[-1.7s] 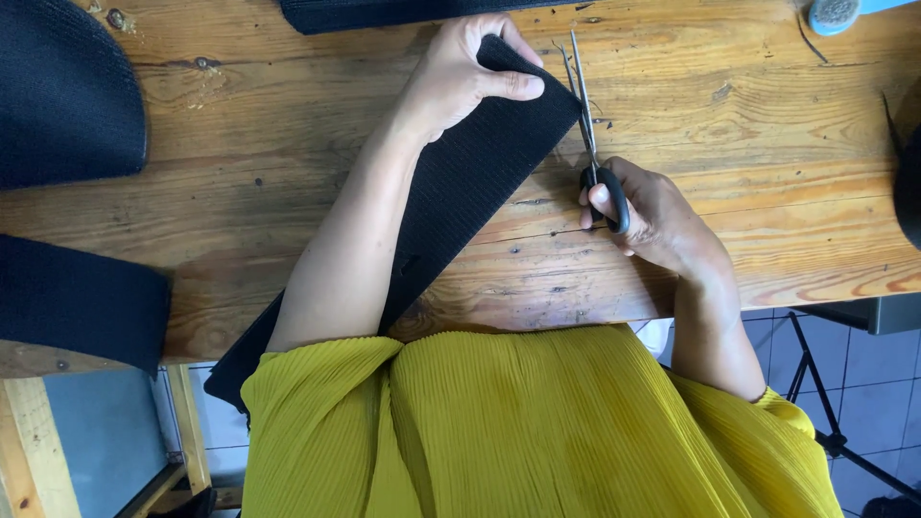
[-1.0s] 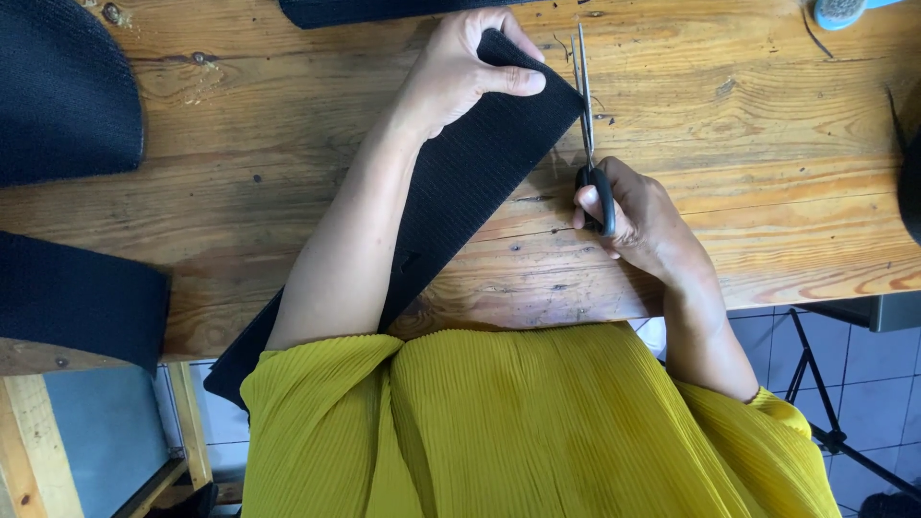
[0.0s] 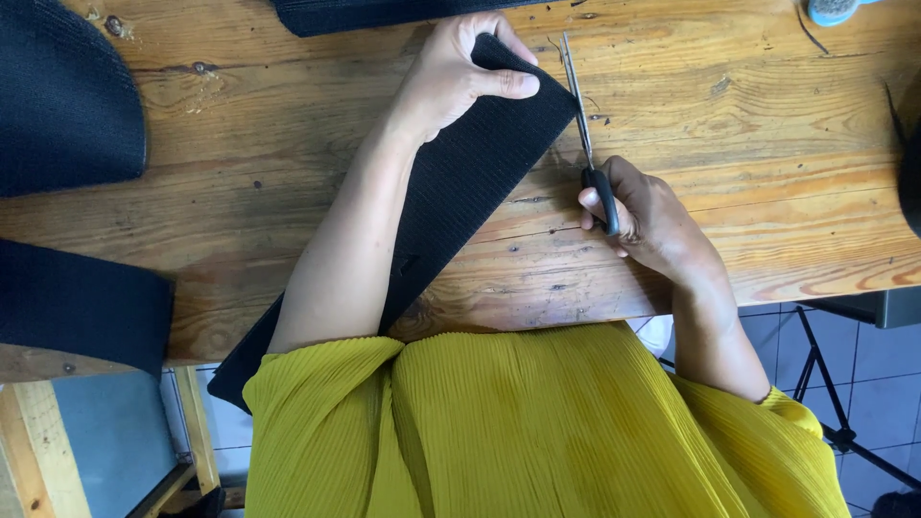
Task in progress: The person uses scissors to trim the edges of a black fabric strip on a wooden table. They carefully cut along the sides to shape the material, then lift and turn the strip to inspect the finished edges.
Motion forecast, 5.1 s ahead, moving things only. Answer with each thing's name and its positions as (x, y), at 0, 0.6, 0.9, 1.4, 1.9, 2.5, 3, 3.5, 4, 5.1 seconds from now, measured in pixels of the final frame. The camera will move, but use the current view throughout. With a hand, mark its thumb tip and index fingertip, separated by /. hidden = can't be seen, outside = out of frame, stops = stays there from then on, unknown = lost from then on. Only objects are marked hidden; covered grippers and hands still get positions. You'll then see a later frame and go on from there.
black-handled scissors: (590, 158) (603, 161) (604, 162) (608, 164) (634, 128) (648, 61) (669, 49) (669, 49) (655, 52) (626, 140)
black fabric strip with embossed logo: (420, 232) (420, 232) (421, 232) (421, 234) (423, 232) (442, 225) (444, 224) (438, 223) (440, 223) (435, 216)
left hand: (539, 87)/(528, 66) (536, 93)/(524, 24) (540, 93)/outside (540, 95)/outside (542, 95)/outside (545, 87)/outside (551, 94)/outside (546, 101)/(539, 83) (546, 99)/(536, 80) (543, 87)/(540, 20)
right hand: (581, 192)/(598, 205) (600, 202)/(626, 205) (601, 206)/(628, 205) (604, 203)/(643, 206) (622, 175)/(632, 182) (668, 95)/(693, 59) (568, 123)/(578, 112) (568, 119)/(577, 123) (671, 83)/(696, 48) (636, 206)/(644, 188)

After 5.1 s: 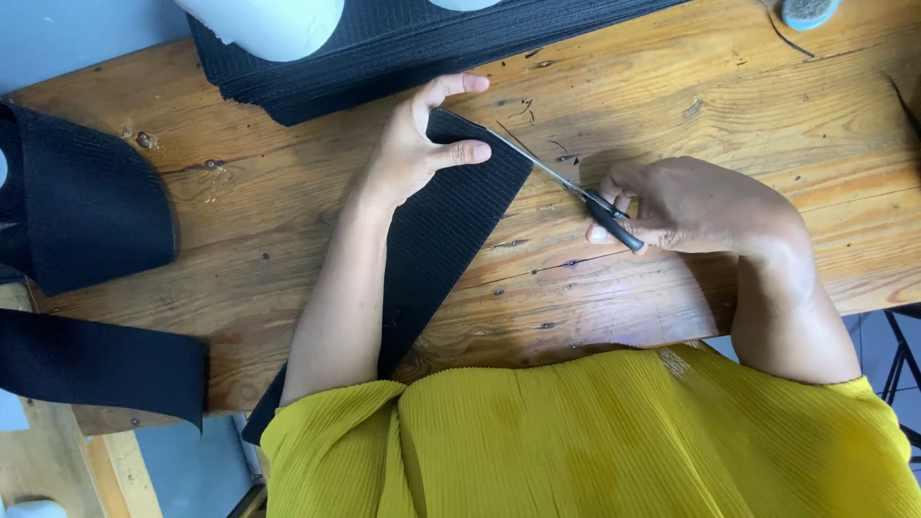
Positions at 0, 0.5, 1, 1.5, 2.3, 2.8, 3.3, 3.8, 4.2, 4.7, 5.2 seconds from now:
black-handled scissors: (576, 190) (572, 187) (568, 181) (566, 181) (572, 175) (585, 184) (571, 185) (568, 177) (572, 177) (566, 182) (560, 176)
left hand: (490, 149)/(483, 86) (490, 151)/(487, 81) (493, 154)/(484, 77) (494, 154)/(485, 74) (490, 151)/(482, 69) (493, 154)/(484, 69) (493, 154)/(481, 66) (492, 151)/(476, 55) stops
right hand: (601, 248)/(613, 226) (585, 234)/(612, 230) (582, 241)/(625, 198) (583, 234)/(624, 195) (608, 213)/(628, 194) (598, 233)/(619, 215) (579, 234)/(606, 212) (605, 215)/(610, 199) (585, 229)/(597, 204) (572, 230)/(604, 212) (569, 219)/(603, 197)

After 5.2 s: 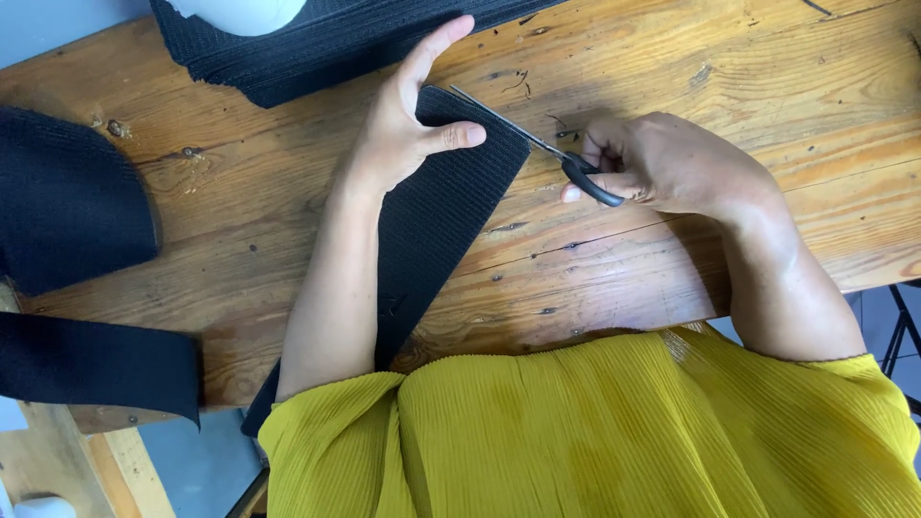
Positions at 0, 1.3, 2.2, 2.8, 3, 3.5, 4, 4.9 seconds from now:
black-handled scissors: (558, 154) (601, 83) (607, 70) (615, 73) stops
left hand: (488, 132)/(467, 24) (491, 131)/(465, 20) (490, 142)/(487, 59) (494, 143)/(492, 68) (476, 104)/(492, 95) (461, 83)/(488, 98) (502, 135)/(488, 127) (501, 129)/(487, 129)
right hand: (568, 200)/(604, 175) (628, 124)/(669, 79) (595, 115)/(623, 89) (521, 153)/(534, 165) (522, 152)/(535, 164) (523, 153)/(530, 162) (542, 139)/(539, 166) (553, 132)/(534, 151)

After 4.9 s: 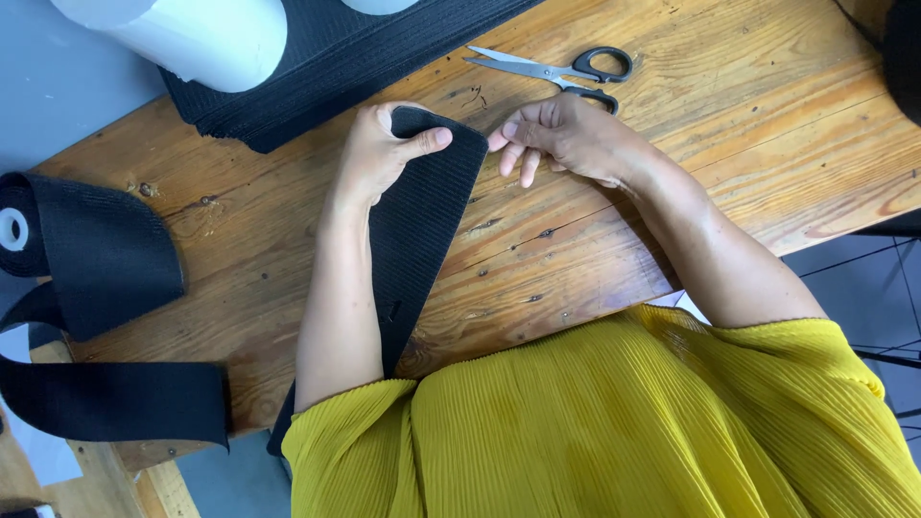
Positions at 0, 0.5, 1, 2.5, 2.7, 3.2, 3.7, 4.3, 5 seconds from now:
black fabric strip with embossed logo: (394, 281) (392, 282) (393, 282) (382, 287) (380, 309) (410, 275) (443, 168) (471, 141) (477, 129)
left hand: (456, 135)/(446, 138) (448, 132)/(441, 136) (454, 138)/(443, 126) (444, 139)/(435, 147) (426, 158)/(374, 175) (432, 238)/(415, 185) (304, 262)/(287, 246) (286, 247)/(271, 216) (271, 217)/(261, 211)
right hand: (503, 131)/(491, 151) (489, 117)/(478, 138) (495, 140)/(482, 154) (486, 150)/(490, 157) (493, 159)/(496, 162) (532, 104)/(558, 120) outside outside outside

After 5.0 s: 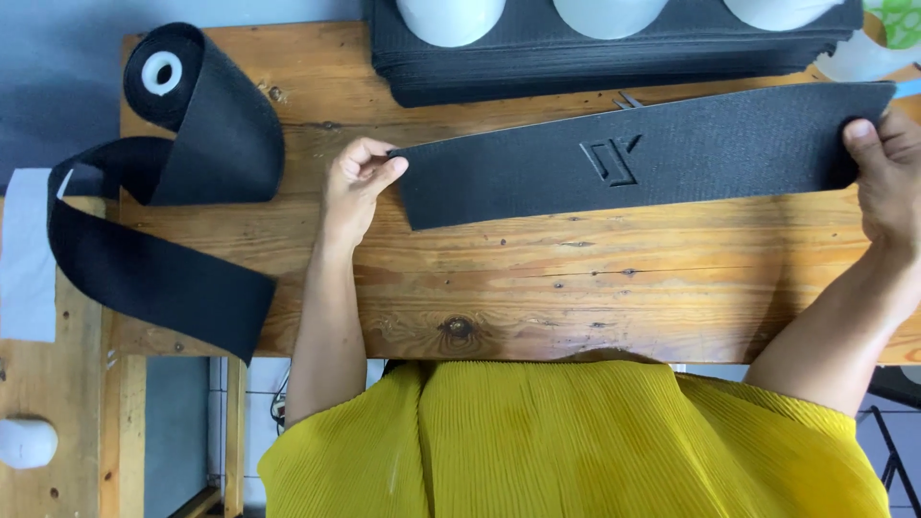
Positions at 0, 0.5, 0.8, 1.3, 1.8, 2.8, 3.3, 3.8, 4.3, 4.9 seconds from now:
black fabric strip with embossed logo: (619, 160) (607, 160) (593, 177) (590, 222) (582, 231) (459, 122) (441, 143) (512, 194) (541, 207) (543, 215)
left hand: (405, 163)/(398, 154) (394, 157)/(387, 152) (396, 163)/(392, 131) (657, 182)/(604, 168) (645, 186)/(588, 188) (356, 42)/(357, 4) (353, 160)/(358, 154) (415, 221)/(407, 244) (351, 227)/(341, 201) (347, 232)/(334, 220)
right hand: (856, 122)/(840, 114) (847, 121)/(832, 117) (829, 126)/(815, 130) (804, 134)/(808, 163) (796, 144)/(806, 179) (581, 276)/(556, 225) (665, 192)/(663, 182) (709, 195)/(721, 203) (731, 188)/(749, 195) (751, 205)/(766, 182)

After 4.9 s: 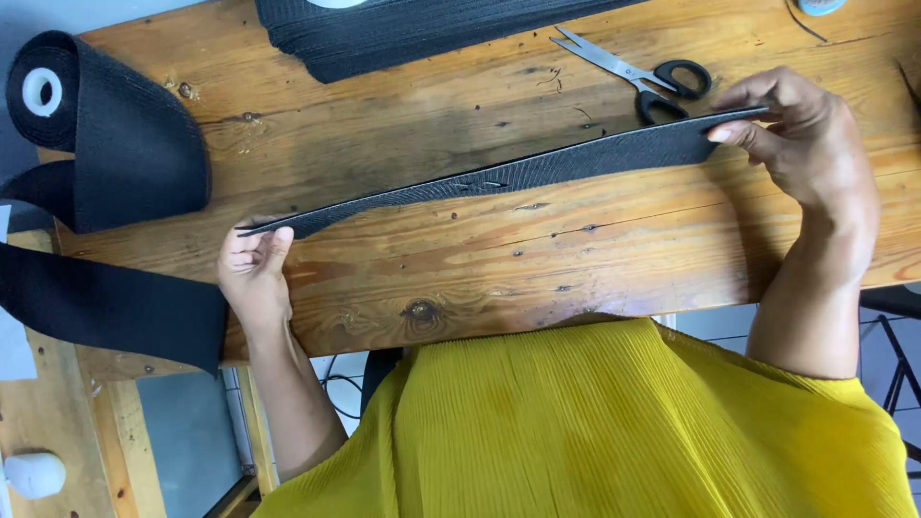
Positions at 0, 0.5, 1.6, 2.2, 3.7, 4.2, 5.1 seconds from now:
black fabric strip with embossed logo: (486, 180) (484, 182) (538, 162) (569, 161) (469, 200) (449, 191) (411, 192)
left hand: (286, 229)/(270, 218) (293, 235)/(272, 211) (338, 219)/(301, 189) (358, 241)/(335, 234) (277, 238)/(257, 214) (261, 232)/(240, 200) (609, 111)/(596, 107)
right hand: (711, 134)/(724, 106) (688, 139)/(719, 147) (757, 118)/(789, 94) (802, 106)/(844, 81) (669, 177)/(675, 126) (648, 168)/(652, 107) (605, 158)/(626, 79)

